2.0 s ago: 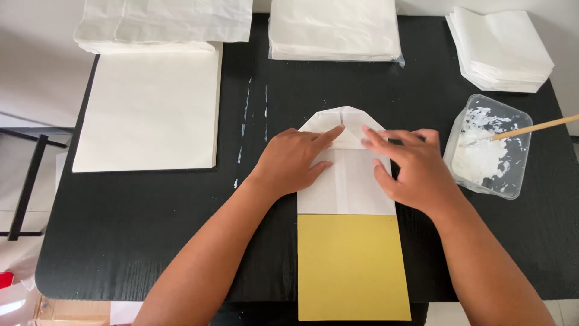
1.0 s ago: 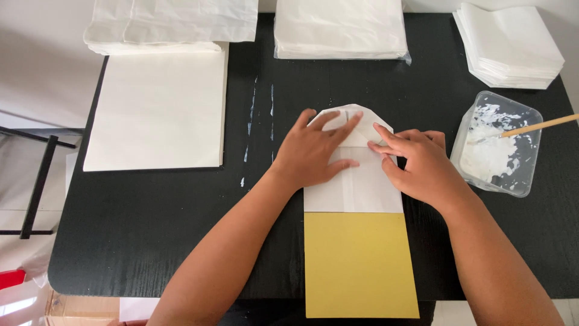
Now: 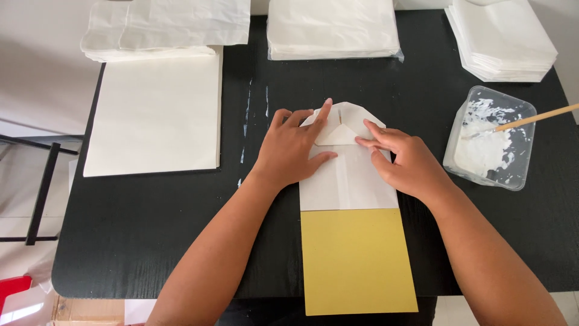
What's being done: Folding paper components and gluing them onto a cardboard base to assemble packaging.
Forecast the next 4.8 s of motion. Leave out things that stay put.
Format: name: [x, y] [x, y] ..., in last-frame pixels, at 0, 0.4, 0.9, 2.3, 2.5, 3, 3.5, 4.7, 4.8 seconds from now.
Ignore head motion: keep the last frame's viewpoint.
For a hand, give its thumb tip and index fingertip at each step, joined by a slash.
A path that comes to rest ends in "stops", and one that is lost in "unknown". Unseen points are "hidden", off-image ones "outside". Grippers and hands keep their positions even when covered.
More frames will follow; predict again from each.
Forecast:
left hand: [333, 154]/[329, 107] [335, 158]/[336, 117] [332, 153]/[330, 109] [323, 152]/[327, 119] [345, 176]/[346, 131] [340, 147]/[336, 117] [308, 107]/[331, 118] [324, 159]/[334, 130] [324, 156]/[332, 129]
right hand: [376, 154]/[364, 121] [375, 154]/[366, 119] [361, 152]/[347, 117] [372, 164]/[359, 128] [372, 164]/[359, 128] [374, 163]/[363, 127] [376, 163]/[362, 129] [358, 111]/[352, 86] [349, 107]/[345, 87]

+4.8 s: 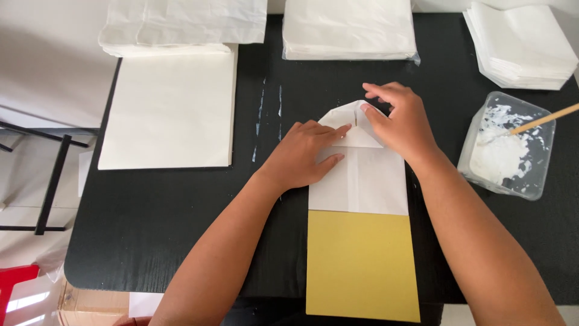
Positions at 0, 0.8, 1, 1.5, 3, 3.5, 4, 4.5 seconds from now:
white paper bag folded around yellow cardboard: [358, 192] [363, 189] [363, 190] [363, 190] [360, 188] [365, 188] [457, 149] [457, 149]
wooden glue brush: [536, 122] [536, 122] [536, 122] [536, 122] [536, 122] outside outside outside
left hand: [339, 157]/[348, 130] [371, 135]/[356, 81] [373, 134]/[358, 81] [368, 128]/[352, 80] [351, 144]/[359, 134] [356, 144]/[364, 136] [563, 280]/[566, 258] [430, 121]/[491, 155]
right hand: [366, 109]/[363, 88] [372, 100]/[374, 66] [371, 103]/[373, 68] [370, 103]/[368, 69] outside outside outside outside

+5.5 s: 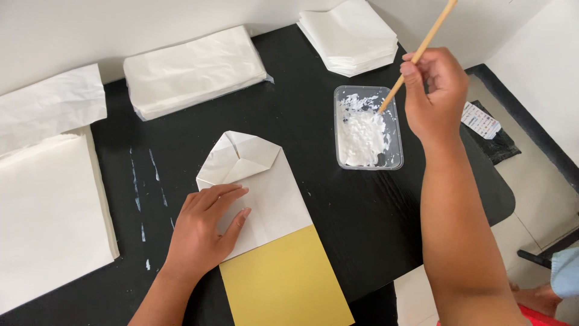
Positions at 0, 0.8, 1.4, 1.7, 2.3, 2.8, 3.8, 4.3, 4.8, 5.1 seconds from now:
white paper bag folded around yellow cardboard: [264, 220] [259, 221] [250, 235] stops
wooden glue brush: [414, 59] [439, 67] [239, 142] [124, 143] [72, 146] [80, 142] [61, 155] [74, 149] [123, 129] [137, 124]
left hand: [245, 211]/[246, 192] [246, 212]/[241, 183] [259, 214]/[239, 176] [262, 202]/[234, 164] [260, 202]/[231, 169] [260, 203]/[231, 174] stops
right hand: [406, 61]/[406, 61] [478, 37]/[473, 53] [376, 55]/[374, 66] [314, 34]/[314, 39] [231, 87]/[235, 85] [213, 106]/[217, 104] [221, 95]/[229, 93] [228, 90]/[235, 88] [235, 85]/[244, 86] [236, 86]/[246, 88]

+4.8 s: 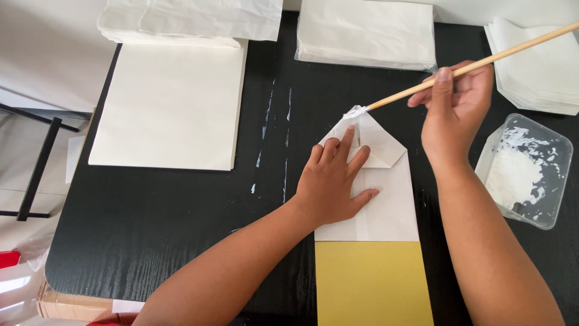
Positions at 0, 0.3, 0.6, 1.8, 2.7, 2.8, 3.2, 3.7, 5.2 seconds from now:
left hand: [378, 191]/[362, 152] [378, 191]/[362, 153] [377, 190]/[362, 152] [377, 190]/[362, 153] [377, 191]/[362, 153] [377, 191]/[361, 152] [378, 191]/[367, 141] [377, 191]/[367, 141] [377, 191]/[373, 143]
right hand: [446, 68]/[449, 72] [441, 69]/[447, 75] [438, 71]/[445, 74] [440, 76]/[446, 74] [441, 73]/[446, 72] [459, 70]/[464, 68] [456, 65]/[463, 70] [455, 74]/[462, 67] unknown

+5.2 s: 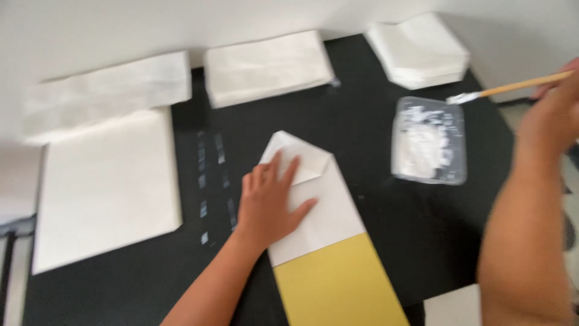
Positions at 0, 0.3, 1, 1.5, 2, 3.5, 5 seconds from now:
wooden glue brush: hidden [548, 78] [535, 89] [389, 95] [353, 99] [353, 110] [369, 105]
left hand: [315, 199]/[297, 158] [316, 200]/[299, 160] [316, 200]/[298, 159] [312, 207]/[291, 165] [312, 209]/[290, 166] stops

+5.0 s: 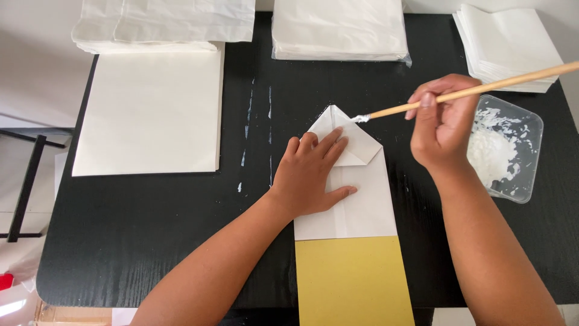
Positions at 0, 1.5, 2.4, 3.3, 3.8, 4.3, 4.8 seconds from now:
wooden glue brush: [469, 91] [473, 92] [442, 98] [446, 94] outside outside outside
left hand: [353, 190]/[343, 142] [356, 190]/[343, 141] [353, 190]/[343, 142] [360, 190]/[342, 148] [356, 182]/[343, 140] [357, 180]/[346, 142] [357, 176]/[345, 144]
right hand: [427, 94]/[432, 88] [430, 94]/[437, 92] [408, 97]/[415, 89] [421, 90]/[428, 84] outside outside outside

